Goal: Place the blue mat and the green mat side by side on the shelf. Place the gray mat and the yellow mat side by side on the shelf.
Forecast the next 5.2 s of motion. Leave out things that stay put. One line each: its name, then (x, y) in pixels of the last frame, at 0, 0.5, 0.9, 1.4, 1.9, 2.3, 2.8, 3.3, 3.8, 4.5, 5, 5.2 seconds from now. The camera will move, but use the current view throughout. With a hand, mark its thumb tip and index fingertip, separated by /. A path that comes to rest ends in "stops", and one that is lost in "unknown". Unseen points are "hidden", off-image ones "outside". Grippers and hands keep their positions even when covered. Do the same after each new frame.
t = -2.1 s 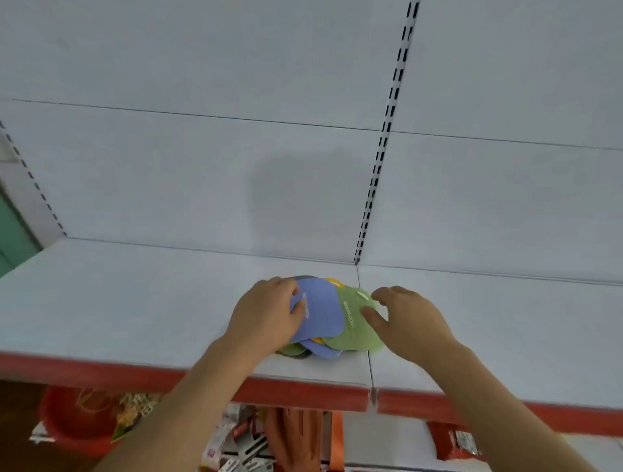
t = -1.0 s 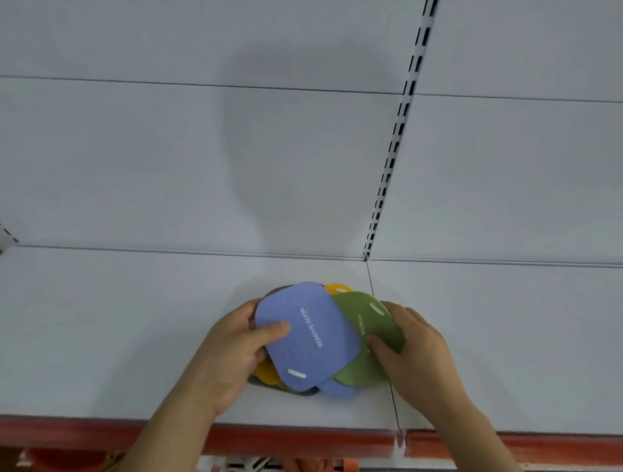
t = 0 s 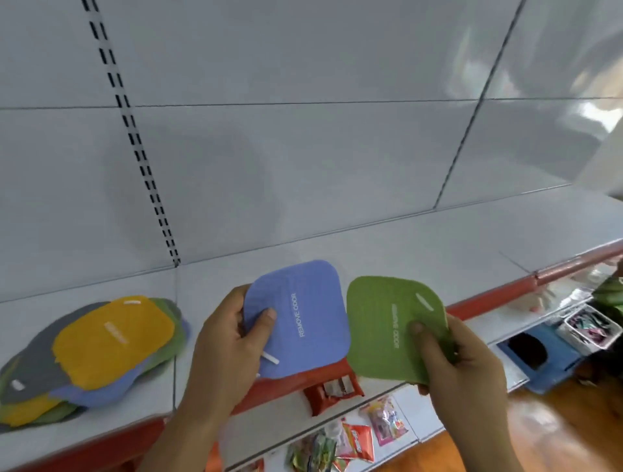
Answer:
blue square mat: (297, 318) (522, 308) (554, 255) (519, 218) (482, 219) (468, 222) (462, 224) (471, 217) stops
green square mat: (396, 328) outside outside (582, 211) (508, 212) (506, 213) (502, 214) (509, 210) stops
left hand: (270, 312)/(274, 295) (501, 298)/(504, 282) (538, 247)/(538, 233) (504, 215)/(507, 202) (470, 218)/(464, 211) (459, 219)/(446, 211) (454, 220)/(440, 215) (469, 224)/(458, 230) (510, 238)/(482, 241) (423, 379)/(394, 383) (191, 398)/(156, 405) (119, 383)/(101, 393)
right hand: (418, 333)/(413, 326) outside outside (596, 211)/(596, 205) (521, 209)/(514, 204) (516, 209)/(516, 205) (511, 211)/(511, 199) (519, 217)/(511, 214) (528, 237)/(516, 237) (438, 332)/(416, 314) (256, 348)/(260, 333) (203, 345)/(214, 330)

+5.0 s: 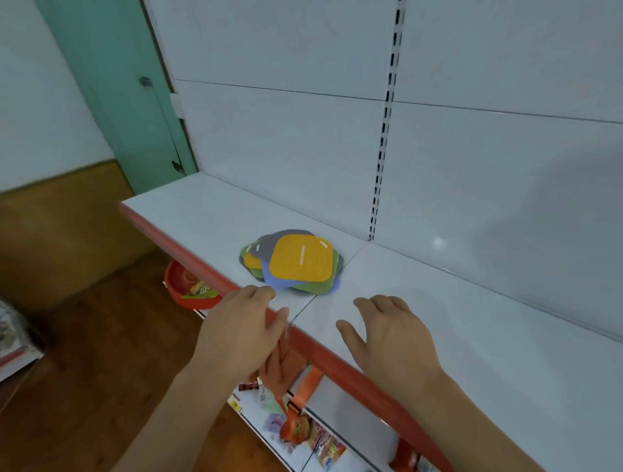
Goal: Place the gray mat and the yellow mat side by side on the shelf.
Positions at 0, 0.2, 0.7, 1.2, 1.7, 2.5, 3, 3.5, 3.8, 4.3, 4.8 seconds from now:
gray square mat: (271, 244) (271, 244) (271, 244) (271, 244) (285, 247) (275, 240) (266, 225) (336, 301) outside outside hidden
yellow square mat: (301, 257) (301, 257) (301, 257) (304, 252) (331, 252) (321, 263) (316, 262) (370, 391) outside hidden hidden
left hand: (287, 311)/(274, 298) (274, 273)/(267, 272) (295, 251)/(284, 248) (294, 234)/(288, 230) (290, 244)/(275, 246) (265, 232)/(275, 228) (262, 217)/(269, 214) (343, 300)/(356, 282) (504, 455)/(559, 441) outside unknown
right hand: (346, 325)/(365, 323) (323, 293)/(342, 294) (308, 272)/(327, 281) (315, 253)/(339, 248) (349, 253)/(346, 261) (333, 272)/(335, 275) (333, 275)/(335, 269) (402, 424)/(400, 420) outside unknown

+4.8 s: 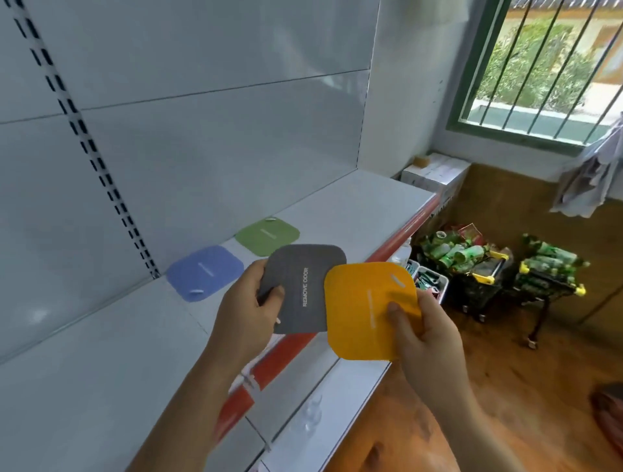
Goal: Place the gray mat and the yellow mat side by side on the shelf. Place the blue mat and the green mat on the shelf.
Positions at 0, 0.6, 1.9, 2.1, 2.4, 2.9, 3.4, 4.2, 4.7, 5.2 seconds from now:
gray square mat: (303, 287) (331, 215) (312, 209) (310, 211) (310, 212) (313, 206) stops
yellow square mat: (372, 309) (389, 212) (344, 189) (341, 189) (342, 191) (346, 187) stops
left hand: (278, 287)/(284, 267) (315, 226)/(318, 217) (305, 214)/(285, 199) (304, 215)/(286, 204) (303, 215)/(290, 217) (323, 215)/(316, 224) (302, 280)/(280, 284) unknown
right hand: (393, 308)/(393, 312) (399, 210)/(398, 207) (350, 183)/(347, 180) (350, 185)/(346, 182) (349, 185)/(348, 181) (346, 205)/(344, 201) (323, 259)/(313, 258) outside unknown

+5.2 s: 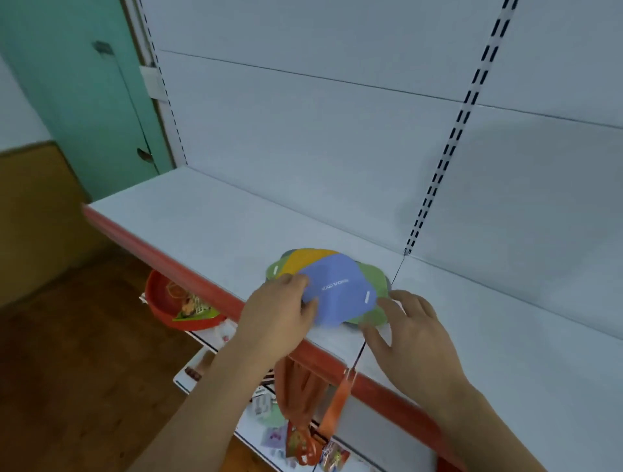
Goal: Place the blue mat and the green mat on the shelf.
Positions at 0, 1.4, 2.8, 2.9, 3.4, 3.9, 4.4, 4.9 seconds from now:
blue square mat: (335, 288) (300, 263) (474, 353) (555, 418) outside outside outside outside
green square mat: (374, 291) (359, 298) outside outside outside hidden outside outside
left hand: (314, 301)/(306, 286) (293, 240)/(280, 243) (446, 327)/(468, 312) (510, 379)/(539, 366) outside outside outside outside
right hand: (370, 329)/(380, 310) (357, 297)/(383, 289) outside outside unknown

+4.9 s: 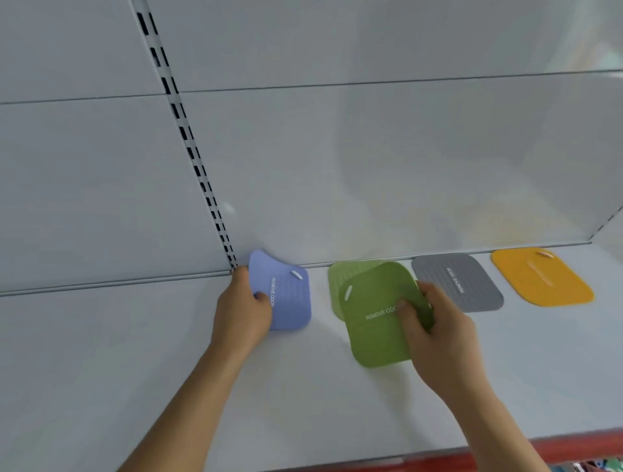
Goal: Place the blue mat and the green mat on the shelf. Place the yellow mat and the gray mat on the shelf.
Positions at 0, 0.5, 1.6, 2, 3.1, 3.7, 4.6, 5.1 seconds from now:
green square mat: (384, 313) (370, 279) (363, 283) stops
left hand: (254, 295)/(253, 281) (270, 301)/(251, 277) (141, 390)/(141, 364) outside outside outside outside outside
right hand: (406, 308)/(403, 299) (392, 271)/(392, 259) (212, 398)/(252, 372) outside outside outside outside outside

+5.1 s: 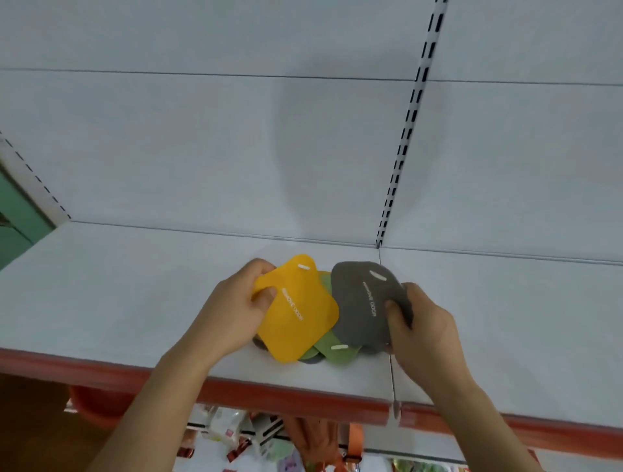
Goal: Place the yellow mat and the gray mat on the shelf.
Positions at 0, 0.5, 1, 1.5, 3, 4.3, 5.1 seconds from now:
yellow square mat: (294, 308) (380, 322) (619, 430) outside outside outside outside
gray square mat: (370, 304) (489, 379) outside outside outside outside outside
left hand: (273, 288)/(279, 277) (365, 305)/(365, 289) (607, 389)/(612, 372) outside outside outside outside
right hand: (395, 308)/(398, 319) (526, 400)/(519, 389) outside outside outside outside outside

